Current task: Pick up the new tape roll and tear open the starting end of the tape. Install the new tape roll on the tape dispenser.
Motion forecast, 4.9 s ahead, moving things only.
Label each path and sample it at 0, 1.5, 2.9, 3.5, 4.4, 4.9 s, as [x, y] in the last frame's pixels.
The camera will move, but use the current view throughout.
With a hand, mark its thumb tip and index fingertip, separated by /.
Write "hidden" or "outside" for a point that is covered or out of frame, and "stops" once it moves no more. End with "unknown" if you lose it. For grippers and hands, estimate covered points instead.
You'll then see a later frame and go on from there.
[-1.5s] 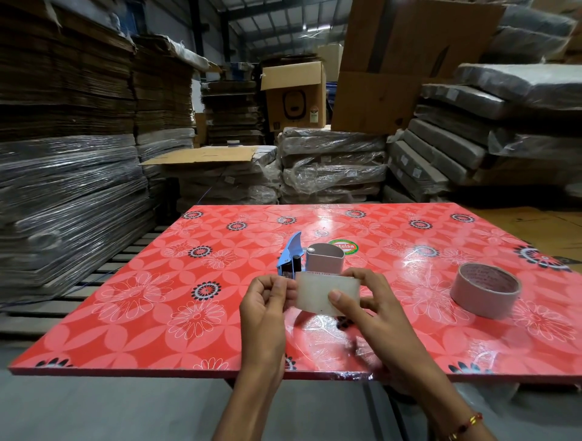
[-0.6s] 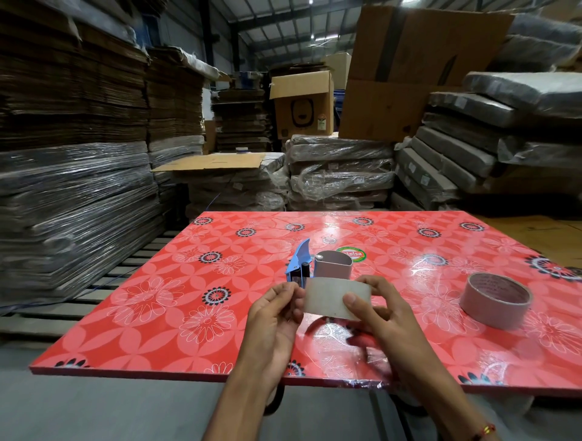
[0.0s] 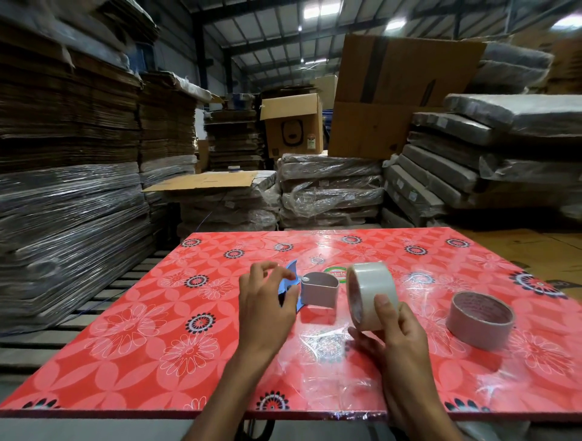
clear tape roll: [371, 296] [332, 312] [325, 334] [329, 346] stops
blue tape dispenser: [306, 288] [294, 319] [290, 320] [279, 334] [283, 335] [288, 337]
left hand: [294, 283]/[294, 277] [318, 343]/[294, 282] [309, 343]/[290, 288] [288, 352]/[279, 303] [278, 341]/[282, 313] [279, 336]/[287, 308]
right hand: [376, 299]/[365, 312] [333, 341]/[333, 331] [318, 334]/[324, 314] [290, 310]/[294, 310] [288, 320]/[288, 321] [294, 315]/[291, 321]

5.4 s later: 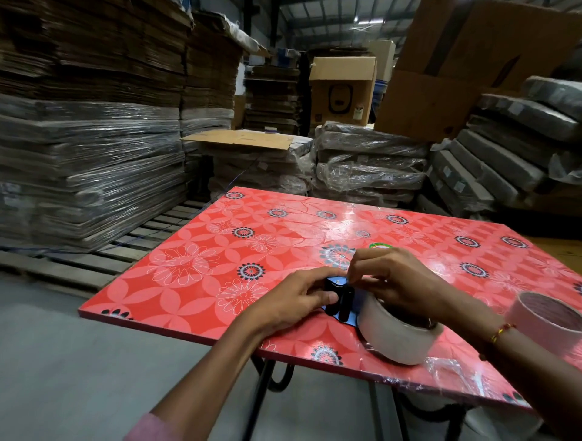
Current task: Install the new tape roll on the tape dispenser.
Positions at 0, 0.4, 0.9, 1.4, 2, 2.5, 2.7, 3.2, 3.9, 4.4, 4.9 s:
clear tape roll: [398, 331] [399, 332] [399, 331] [400, 333] [397, 337] [398, 339] [387, 345] stops
left hand: [329, 295]/[344, 274] [330, 295]/[345, 272] [330, 295]/[343, 272] [336, 296]/[346, 283] [341, 306]/[329, 303] [326, 300]/[322, 308] [326, 299]/[322, 306] [328, 304]/[321, 309] [341, 314]/[329, 315] [324, 304]/[323, 312] [324, 305]/[321, 310]
right hand: [352, 278]/[352, 287] [352, 280]/[349, 286] [350, 280]/[349, 284] [337, 282]/[333, 284] [337, 284]/[335, 287] [356, 293]/[360, 282] [358, 299]/[361, 299] [357, 284]/[360, 288] [365, 289]/[366, 296] [362, 286]/[363, 295] [362, 283]/[365, 290]

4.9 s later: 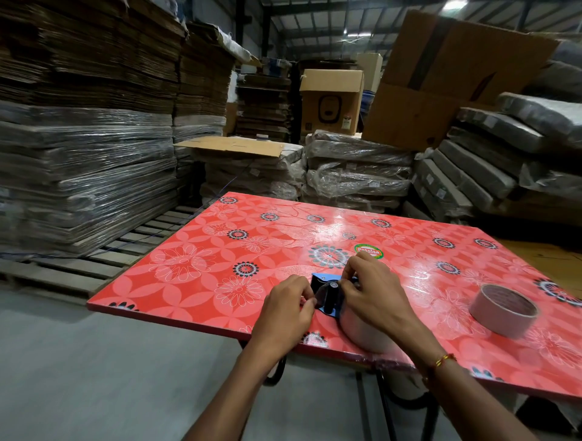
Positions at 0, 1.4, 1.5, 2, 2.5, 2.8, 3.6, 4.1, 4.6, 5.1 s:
clear tape roll: [366, 329] [371, 330] [369, 331] [370, 333] [373, 333] [375, 330] [374, 332] [373, 334] [377, 333] [381, 333]
left hand: [312, 297]/[309, 302] [315, 297]/[312, 303] [316, 297]/[313, 303] [316, 299]/[312, 303] [315, 304]/[312, 306] [315, 304]/[309, 307] [315, 307]/[311, 309] [317, 305]/[311, 307] [314, 302]/[310, 305] [315, 308]/[313, 309]
right hand: [345, 277]/[347, 283] [345, 291]/[335, 276] [344, 290]/[335, 277] [346, 292]/[333, 278] [344, 293]/[333, 278] [342, 300]/[331, 280] [343, 298]/[334, 283] [343, 297]/[336, 281] [340, 301]/[333, 286] [346, 302]/[336, 291]

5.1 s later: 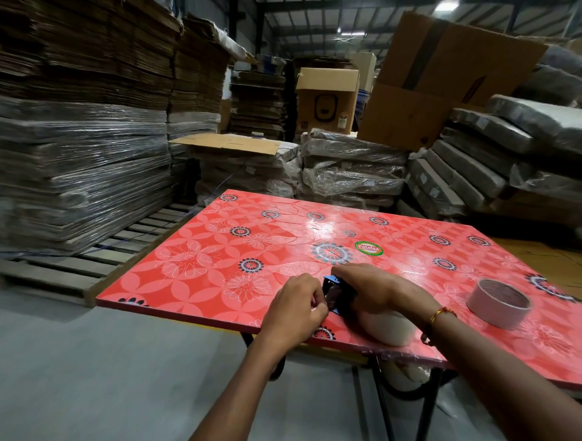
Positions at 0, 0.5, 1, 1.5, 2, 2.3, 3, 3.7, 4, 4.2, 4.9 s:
clear tape roll: [386, 326] [385, 328] [384, 325] [389, 314] [384, 321] [381, 320] [382, 314] [380, 320] [378, 314] [377, 314] [380, 319]
left hand: [321, 303]/[319, 303] [323, 303]/[320, 302] [323, 305]/[320, 305] [321, 305]/[320, 305] [335, 297]/[324, 301] [328, 298]/[321, 301] [321, 299]/[317, 301] [316, 298]/[309, 300] [315, 292]/[318, 295] [330, 298]/[320, 290] [318, 296]/[310, 295]
right hand: [351, 297]/[341, 285] [350, 294]/[342, 283] [351, 296]/[341, 281] [370, 262]/[363, 257] [364, 281]/[358, 278] [371, 283]/[357, 279] [369, 285]/[358, 280] [376, 283]/[363, 290] [373, 278]/[360, 283] [374, 278]/[359, 280] [358, 273]/[374, 292]

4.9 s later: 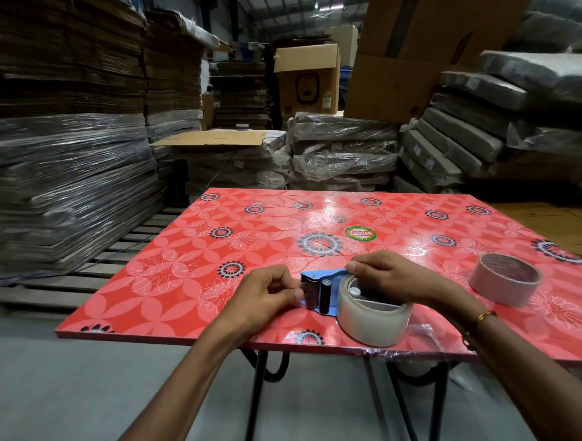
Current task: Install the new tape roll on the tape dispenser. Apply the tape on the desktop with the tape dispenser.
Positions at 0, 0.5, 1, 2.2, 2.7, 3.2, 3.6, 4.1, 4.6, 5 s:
clear tape roll: [374, 314] [373, 314] [374, 313] [375, 294] [382, 239] [389, 188] [424, 168] [414, 161] [398, 212] [393, 346]
blue tape dispenser: [330, 291] [330, 291] [330, 291] [328, 260] [324, 222] [346, 157] [372, 139] [368, 139] [378, 176] [402, 280]
left hand: [303, 297]/[294, 297] [298, 297]/[292, 297] [293, 292]/[292, 297] [307, 240]/[307, 246] [314, 203]/[312, 204] [332, 129]/[330, 140] [356, 116]/[357, 121] [360, 106]/[344, 112] [366, 140]/[354, 159] [394, 255]/[389, 242]
right hand: [346, 265]/[365, 284] [347, 266]/[364, 283] [347, 265]/[363, 285] [351, 252]/[328, 283] unknown

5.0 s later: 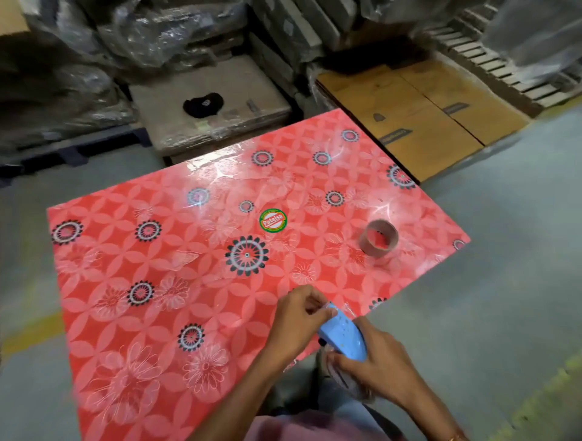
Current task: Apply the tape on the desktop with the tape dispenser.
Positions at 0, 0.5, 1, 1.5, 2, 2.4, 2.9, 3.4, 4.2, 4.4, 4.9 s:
blue tape dispenser: [343, 335] [350, 370] [333, 373] [327, 363] [326, 364] [326, 364] [325, 365] [326, 368] [334, 379] [335, 381] [329, 375]
left hand: [332, 312]/[327, 307] [328, 339]/[331, 337] [308, 342]/[311, 342] [304, 333]/[304, 337] [310, 329]/[310, 332] [310, 331]/[296, 307] [314, 329]/[297, 292] [313, 324]/[298, 290] stops
right hand: [332, 356]/[349, 339] [343, 393]/[356, 356] [329, 395]/[346, 379] [322, 385]/[340, 370] [321, 385]/[340, 371] [319, 384]/[339, 370] [316, 383]/[335, 367] [322, 390]/[339, 377] [327, 401]/[347, 388] [328, 404]/[348, 390] [322, 396]/[342, 383]

